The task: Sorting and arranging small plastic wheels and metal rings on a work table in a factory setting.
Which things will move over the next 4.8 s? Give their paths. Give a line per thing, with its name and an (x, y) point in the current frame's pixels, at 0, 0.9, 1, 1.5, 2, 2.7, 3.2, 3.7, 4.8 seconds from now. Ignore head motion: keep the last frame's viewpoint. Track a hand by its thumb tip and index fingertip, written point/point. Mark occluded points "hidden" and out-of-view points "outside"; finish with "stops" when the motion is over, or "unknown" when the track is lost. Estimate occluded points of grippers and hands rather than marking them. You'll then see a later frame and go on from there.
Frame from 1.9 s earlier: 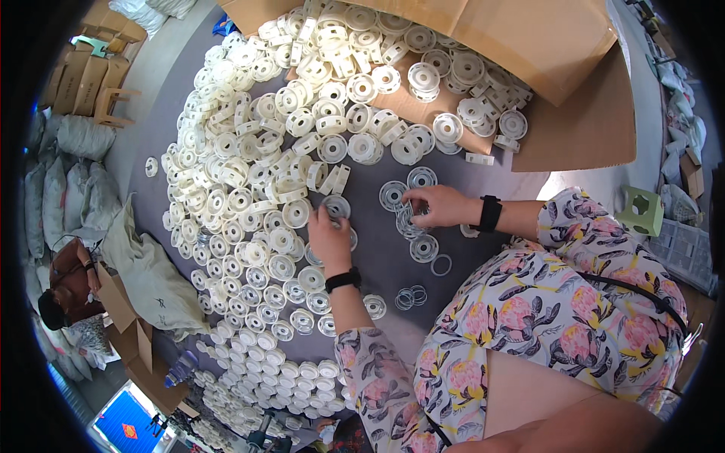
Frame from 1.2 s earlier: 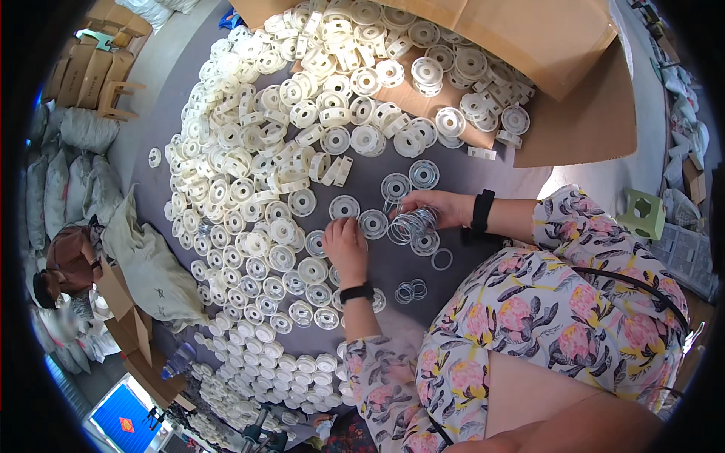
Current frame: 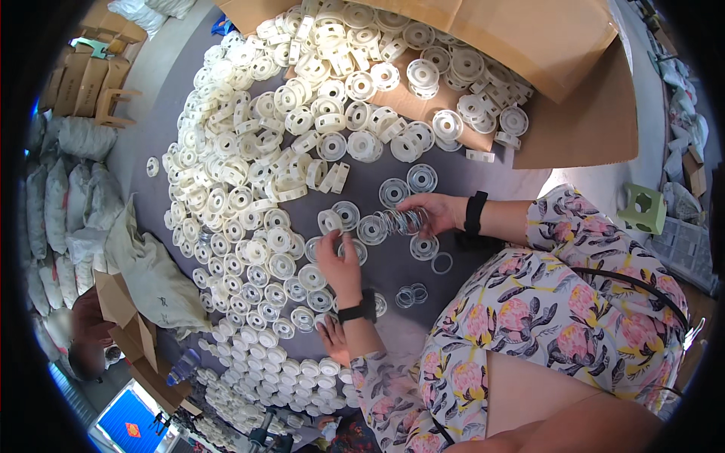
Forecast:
bunch of metal rings: (403, 221) (411, 223) (411, 226) (418, 225) (419, 266) (413, 267) (398, 285) (409, 278) (413, 250)
white plastic wheel: (330, 222) (323, 227) (319, 218) (386, 264) (389, 270) stops
left hand: (349, 238)/(335, 228) (337, 237)/(326, 232) (333, 232)/(322, 229) (394, 270)/(387, 262) (412, 275)/(399, 262) (410, 284)/(389, 274) (377, 292)/(370, 276) (400, 278)/(383, 272) (403, 275)/(385, 264)
right hand: (398, 208)/(397, 216) (411, 210)/(407, 218) (412, 213)/(409, 220) (420, 214)/(416, 224) (422, 264)/(420, 261) (414, 244)/(407, 246) (408, 271)/(397, 268) (413, 270)/(401, 268) (421, 262)/(408, 241)

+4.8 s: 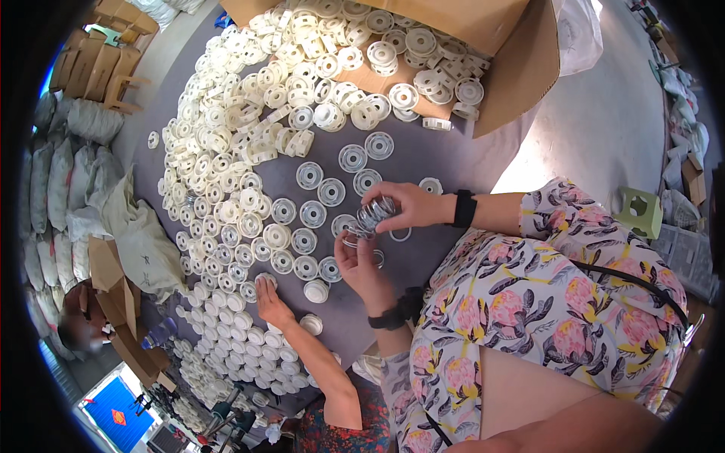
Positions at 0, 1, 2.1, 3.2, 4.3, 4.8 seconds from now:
bunch of metal rings: (375, 213) (406, 191) (376, 256) (395, 288) (393, 239) (421, 187)
white plastic wheel: (344, 226) (351, 230) (353, 238) stops
white capped plastic wheel: (316, 291) (316, 291) (316, 291) (316, 291) (312, 286) (301, 299)
left hand: (364, 240)/(347, 228) (361, 234)/(343, 224) (375, 277)/(353, 268) (382, 290)/(403, 298) (326, 281)/(299, 282) (326, 281)/(322, 281)
right hand: (380, 225)/(368, 201) (400, 206)/(398, 190) (376, 261)/(373, 252) (406, 278)/(382, 278) (401, 250)/(383, 240) (414, 191)/(413, 182)

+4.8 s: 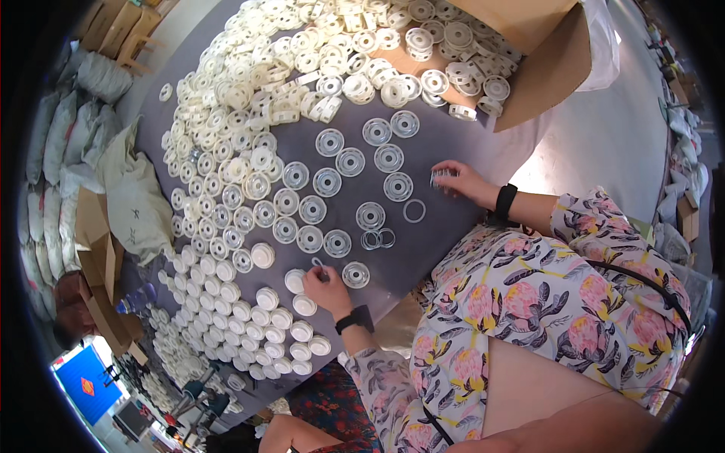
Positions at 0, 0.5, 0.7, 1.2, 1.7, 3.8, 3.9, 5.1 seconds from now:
bunch of metal rings: (442, 178) (443, 199) (421, 216) (387, 224) (376, 162) (346, 240) (346, 239) (362, 229)
left hand: (328, 268)/(323, 267) (428, 222)/(415, 204) (419, 232)/(407, 210) (385, 239)/(377, 229) (311, 250)/(300, 252) (324, 260)/(315, 254) (320, 259)/(310, 254) (312, 251)/(306, 256)
right hand: (435, 180)/(433, 172) (436, 196)/(432, 193) (416, 206)/(412, 210) (395, 233)/(381, 220) (367, 175)/(366, 158) (323, 236)/(329, 237) (323, 234)/(329, 235) (342, 219)/(350, 222)

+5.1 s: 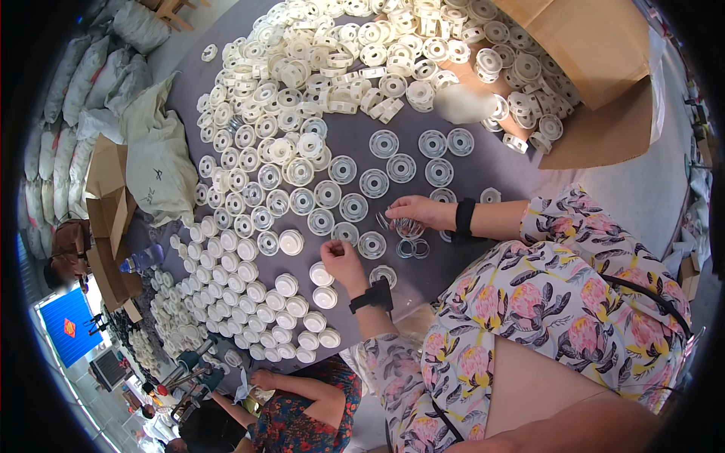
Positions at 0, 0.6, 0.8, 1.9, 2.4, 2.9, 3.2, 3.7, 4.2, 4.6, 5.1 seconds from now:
bunch of metal rings: (402, 225) (405, 227) (408, 223) (412, 207) (415, 201) (417, 202) (416, 205) (411, 201) (409, 204) (409, 202) (415, 212)
white plastic wheel: (299, 171) (299, 171) (299, 171) (299, 171) (299, 171) (300, 177) (297, 234) (300, 256) (301, 253) stops
left hand: (345, 239)/(338, 243) (351, 243)/(332, 241) (365, 235)/(347, 229) (340, 205)/(318, 194) (319, 204)/(295, 196) (319, 184)/(290, 177) (316, 230)/(291, 234) (316, 254)/(290, 257) (298, 234)/(267, 231) (289, 211)/(268, 208) (341, 251)/(318, 250)
right hand: (387, 213)/(391, 217) (390, 212)/(392, 217) (393, 206)/(394, 212) (394, 192)/(396, 204) (401, 186)/(401, 196) (404, 185)/(404, 197) (404, 187)/(404, 199) (410, 184)/(401, 193) (405, 193)/(397, 198) (407, 189)/(402, 196) (401, 211)/(398, 217)

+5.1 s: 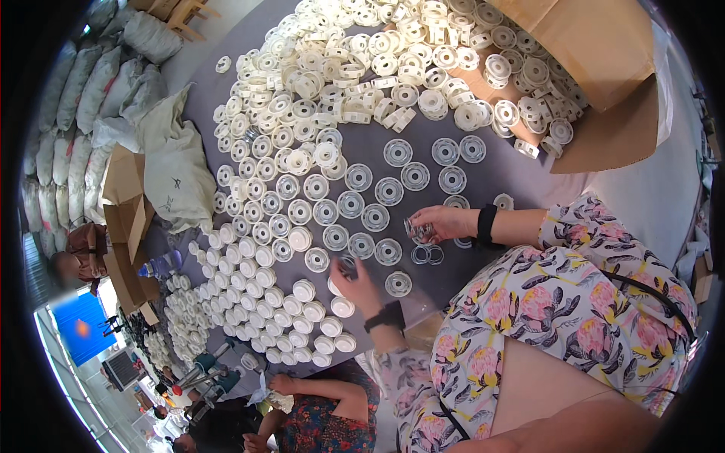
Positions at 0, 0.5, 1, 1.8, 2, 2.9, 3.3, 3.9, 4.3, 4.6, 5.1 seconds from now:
bunch of metal rings: (419, 230) (428, 213) (406, 221) (421, 191) (431, 185) (466, 181) (487, 169) hidden hidden hidden hidden
white plastic wheel: hidden hidden (321, 183) (314, 182) (320, 177) (353, 165) (470, 174) (317, 215) stops
left hand: (352, 273)/(329, 274) (299, 230)/(276, 228) (397, 232)/(386, 215) (326, 185)/(308, 172) (333, 188)/(314, 177) (367, 170)/(336, 155) (466, 190)/(452, 166) (465, 216)/(454, 194) (460, 214)/(447, 200) (415, 266)/(400, 265) (391, 332)/(384, 330)
right hand: (406, 231)/(404, 236) (425, 204)/(422, 211) (404, 213)/(398, 219) (414, 186)/(414, 188) (417, 174)/(418, 181) (464, 168)/(463, 177) (483, 171)/(483, 169) (489, 188)/(488, 177) (565, 155)/(562, 156) (594, 101)/(599, 94) (545, 32)/(548, 27)

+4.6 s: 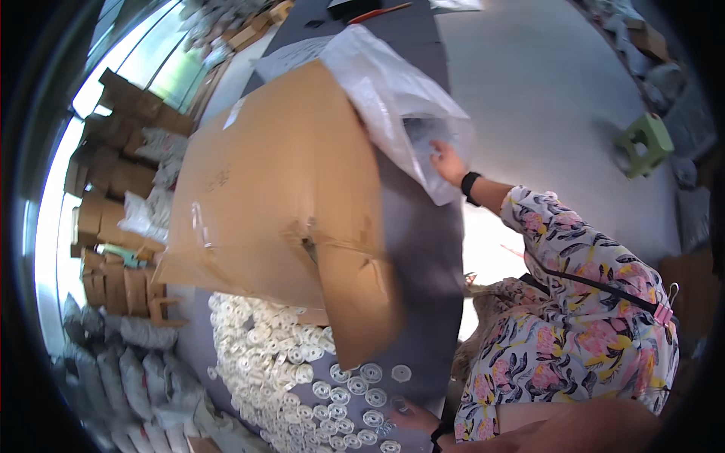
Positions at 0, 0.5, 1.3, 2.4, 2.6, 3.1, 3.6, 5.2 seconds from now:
left hand: (404, 400)/(395, 404) (437, 445)/(431, 446) (401, 433)/(397, 432) outside outside outside outside outside
right hand: (431, 157)/(432, 142) (349, 162)/(351, 151) (450, 164)/(448, 157) outside outside outside outside outside

